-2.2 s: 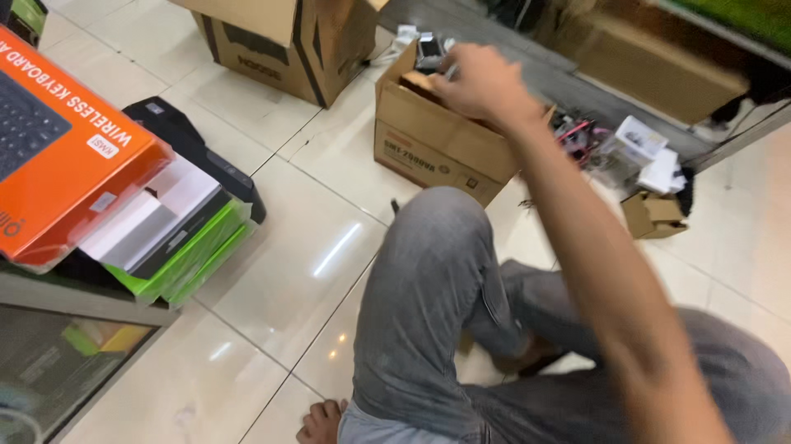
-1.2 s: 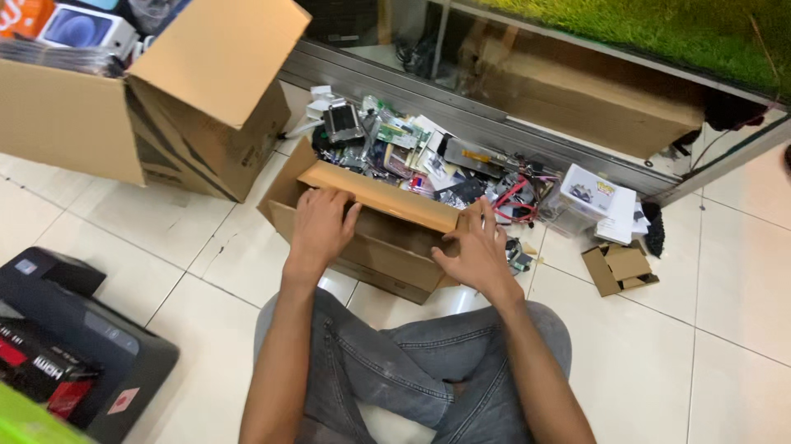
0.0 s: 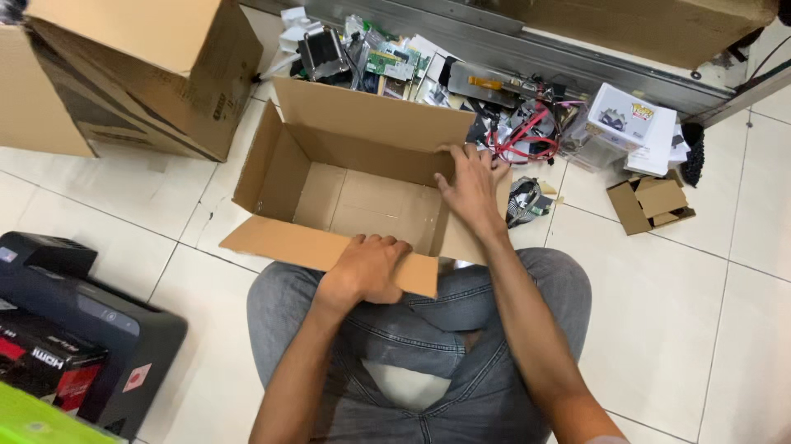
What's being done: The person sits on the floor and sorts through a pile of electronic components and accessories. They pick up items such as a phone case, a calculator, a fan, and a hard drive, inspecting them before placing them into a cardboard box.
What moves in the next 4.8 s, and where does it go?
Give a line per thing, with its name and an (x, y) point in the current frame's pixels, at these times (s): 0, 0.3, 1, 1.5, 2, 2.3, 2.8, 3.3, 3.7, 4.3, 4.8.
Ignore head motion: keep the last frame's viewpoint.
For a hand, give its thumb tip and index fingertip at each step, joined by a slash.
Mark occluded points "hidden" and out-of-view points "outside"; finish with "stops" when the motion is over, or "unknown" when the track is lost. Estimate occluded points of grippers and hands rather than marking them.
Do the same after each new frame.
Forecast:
open brown cardboard box: (352, 191) (317, 172) (298, 174) stops
black phone battery with printed label: hidden (466, 163) (466, 163) (456, 151) (451, 163) (468, 148) (449, 193) (442, 219) (437, 225) (502, 207) (521, 236)
slim glossy black phone battery: hidden hidden hidden (407, 159) (407, 159) (407, 159) (407, 159) (401, 159) (422, 161) (551, 246) (561, 270)
left hand: (397, 298)/(408, 251) (312, 233)/(322, 240) (467, 297)/(454, 268) (444, 173)/(433, 153) (451, 187)/(441, 184) (466, 166)/(465, 156) (462, 198)/(450, 200) (447, 236)/(447, 239) (440, 237)/(442, 247) (519, 229)/(505, 224) (533, 256)/(523, 251)
right hand: (438, 187)/(439, 156) (404, 197)/(390, 168) (505, 195)/(510, 170) (473, 203)/(475, 189) (489, 191)/(489, 184) (496, 168)/(494, 160) (473, 162)/(465, 155) (408, 176)/(416, 162) (424, 172)/(428, 168) (567, 266)/(562, 262) (556, 275)/(555, 277)

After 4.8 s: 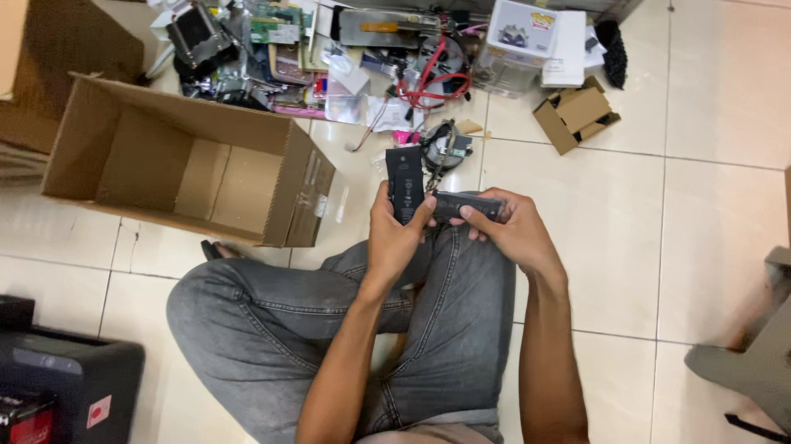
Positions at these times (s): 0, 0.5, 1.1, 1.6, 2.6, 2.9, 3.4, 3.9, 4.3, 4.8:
black phone battery with printed label: (405, 183) (504, 204) (557, 166) (548, 155) (510, 155) (500, 155) stops
slim glossy black phone battery: (467, 207) (552, 219) (582, 193) hidden hidden hidden hidden hidden hidden hidden
green circuit card: (277, 25) (277, 25) (277, 25) (277, 25) (277, 25) (277, 25) (290, 25) (281, 15) (429, 33) (496, 110)
left hand: (432, 199)/(422, 197) (533, 234)/(511, 220) (552, 180)/(549, 173) (543, 170)/(532, 156) (364, 120)/(358, 97) (257, 96)/(263, 89) (269, 45)/(247, 24) (255, 31)/(246, 6) (361, 36)/(362, 25) (466, 155)/(424, 97)
right hand: (462, 213)/(463, 215) (555, 222)/(555, 226) (578, 194)/(590, 192) (541, 162)/(540, 163) (407, 133)/(406, 108) (311, 81)/(314, 54) (278, 32)/(324, 10) (271, 18)/outside (445, 30)/(462, 29) (509, 106)/(521, 103)

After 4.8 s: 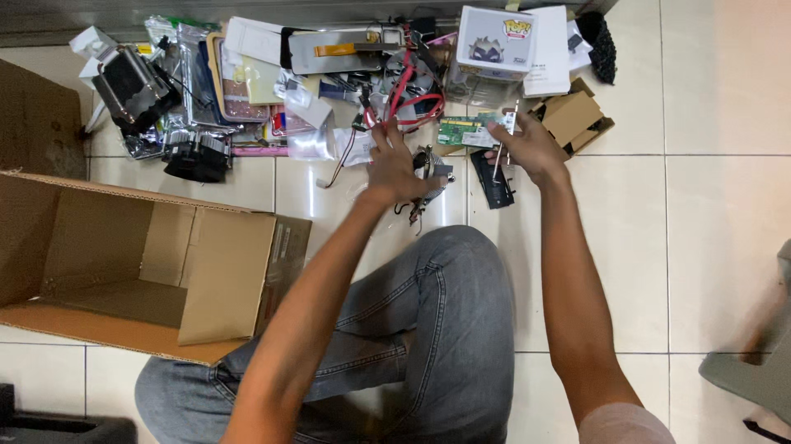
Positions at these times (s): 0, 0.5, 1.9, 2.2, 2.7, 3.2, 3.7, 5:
stack of phone cases with pink glitter case on top: (239, 84) (239, 84) (239, 84) (239, 84) (239, 84) (239, 84) (241, 108) (269, 106)
bundle of yellow and white case packaging: (261, 64) (261, 64) (261, 64) (261, 64) (261, 64) (261, 64) (264, 76) (286, 73)
left hand: (448, 189)/(394, 127) (448, 209)/(412, 162) (409, 174)/(401, 151) (296, 88)/(271, 69) (233, 111)/(214, 88) (237, 109)/(211, 95) (266, 107)/(219, 92) (289, 79)/(260, 85)
right hand: (490, 127)/(503, 118) (487, 129)/(505, 123) (473, 190)/(483, 162) (385, 124)/(389, 95) (267, 111)/(263, 91) (284, 96)/(255, 58) (291, 81)/(282, 44) (311, 84)/(299, 34)

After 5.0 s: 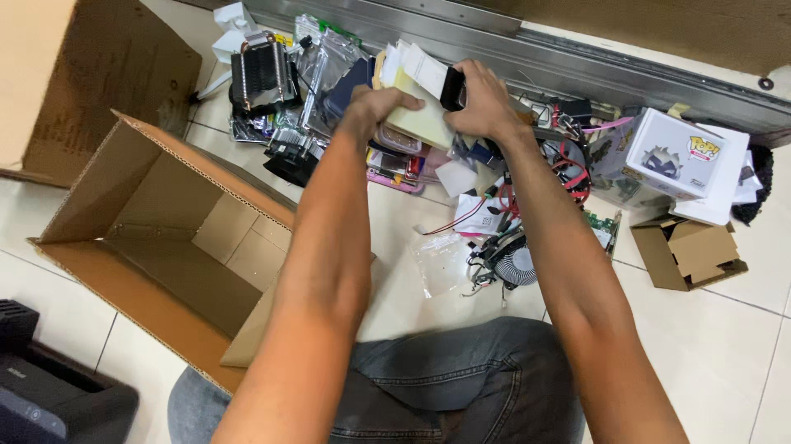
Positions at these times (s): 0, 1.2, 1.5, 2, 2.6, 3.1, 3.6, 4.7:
stack of phone cases with pink glitter case on top: (389, 127) (223, 161) outside (422, 432) (404, 400) (380, 367) (375, 387) (364, 406)
bundle of yellow and white case packaging: (418, 101) (319, 92) (386, 392) (508, 421) (524, 389) (461, 371) (443, 415) (448, 400)
left hand: (425, 111)/(387, 104) (275, 101)/(290, 85) (366, 343)/(353, 252) (455, 328)/(453, 313) (415, 358)/(411, 330) (412, 367)/(406, 327) (422, 368)/(415, 337) (353, 358)/(431, 332)
right hand: (442, 120)/(447, 68) (465, 51)/(442, 49) (490, 324)/(458, 229) (503, 417)/(504, 335) (531, 369)/(509, 337) (482, 363)/(467, 345) (459, 393)/(459, 363) (465, 391)/(469, 359)

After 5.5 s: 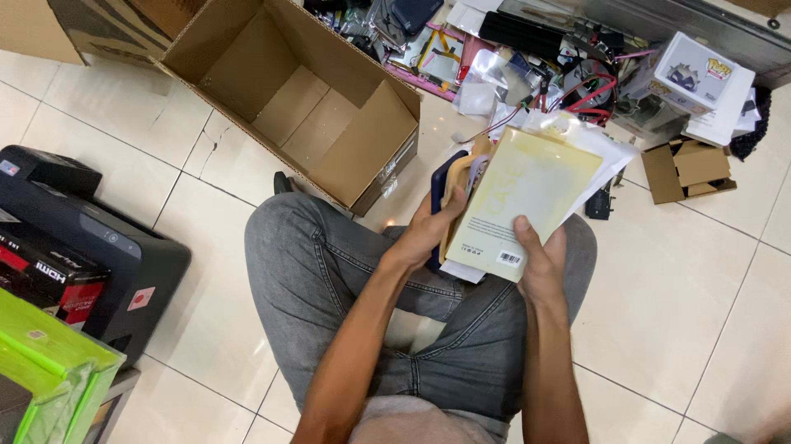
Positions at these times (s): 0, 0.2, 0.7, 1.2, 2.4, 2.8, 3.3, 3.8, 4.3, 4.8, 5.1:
open brown cardboard box: (297, 105) (297, 105) (297, 105) (297, 105) (297, 105) (297, 105) (297, 105) (297, 105) (297, 105) (297, 105) (265, 90)
stack of phone cases with pink glitter case on top: (457, 197) (456, 202) (444, 191) (435, 185) (430, 188) (427, 195) (375, 172) (337, 163) (387, 183) (388, 182) (408, 166)
bundle of yellow and white case packaging: (524, 201) (532, 202) (508, 201) (490, 204) (490, 195) (505, 195) (524, 172) (439, 170) stops
left hand: (466, 192)/(476, 181) (426, 173)/(471, 181) (411, 172)/(481, 174) (423, 165)/(450, 167) (402, 186)/(478, 174) (440, 193)/(451, 189) (369, 156)/(394, 140) (332, 140)/(365, 131) (400, 168)/(396, 151) (370, 159)/(376, 144) (359, 196)/(303, 132)
right hand: (521, 223)/(522, 206) (529, 219)/(532, 201) (505, 216)/(508, 197) (491, 220)/(492, 205) (495, 210)/(495, 197) (508, 218)/(510, 199) (514, 175)/(525, 160) (415, 162)/(455, 160) (414, 189)/(409, 164) (381, 201)/(380, 201) (400, 184)/(397, 187)

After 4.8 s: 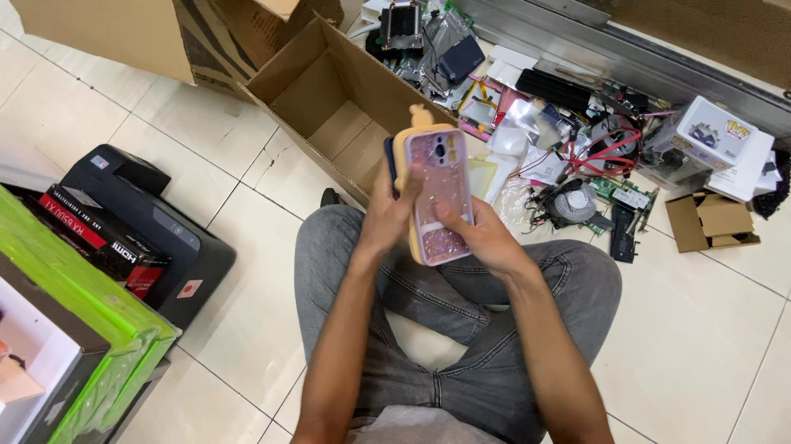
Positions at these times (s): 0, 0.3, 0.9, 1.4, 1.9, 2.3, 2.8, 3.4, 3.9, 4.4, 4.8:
open brown cardboard box: (340, 111) (334, 114) (351, 123) (344, 117) (366, 127) (350, 128) (345, 122) (350, 125) (352, 125) (355, 131) (358, 133)
stack of phone cases with pink glitter case on top: (436, 194) (453, 183) (466, 173) (458, 119) (332, 109) (344, 162) (351, 183) (353, 187) (351, 172) (342, 158) (364, 171)
left hand: (430, 167)/(429, 162) (401, 212)/(360, 152) (434, 176)/(431, 187) (395, 134)/(381, 143) (284, 155)/(278, 120) (286, 180)/(270, 120) (277, 181)/(259, 123) (279, 180)/(261, 121) stops
right hand: (428, 210)/(424, 213) (445, 198)/(441, 201) (466, 198)/(462, 188) (456, 150)/(451, 124) (346, 126)/(335, 120) (345, 172)/(359, 173) (355, 187)/(362, 181) (333, 188)/(336, 173) (333, 173)/(328, 158) (346, 144)/(363, 133) (373, 170)/(386, 168)

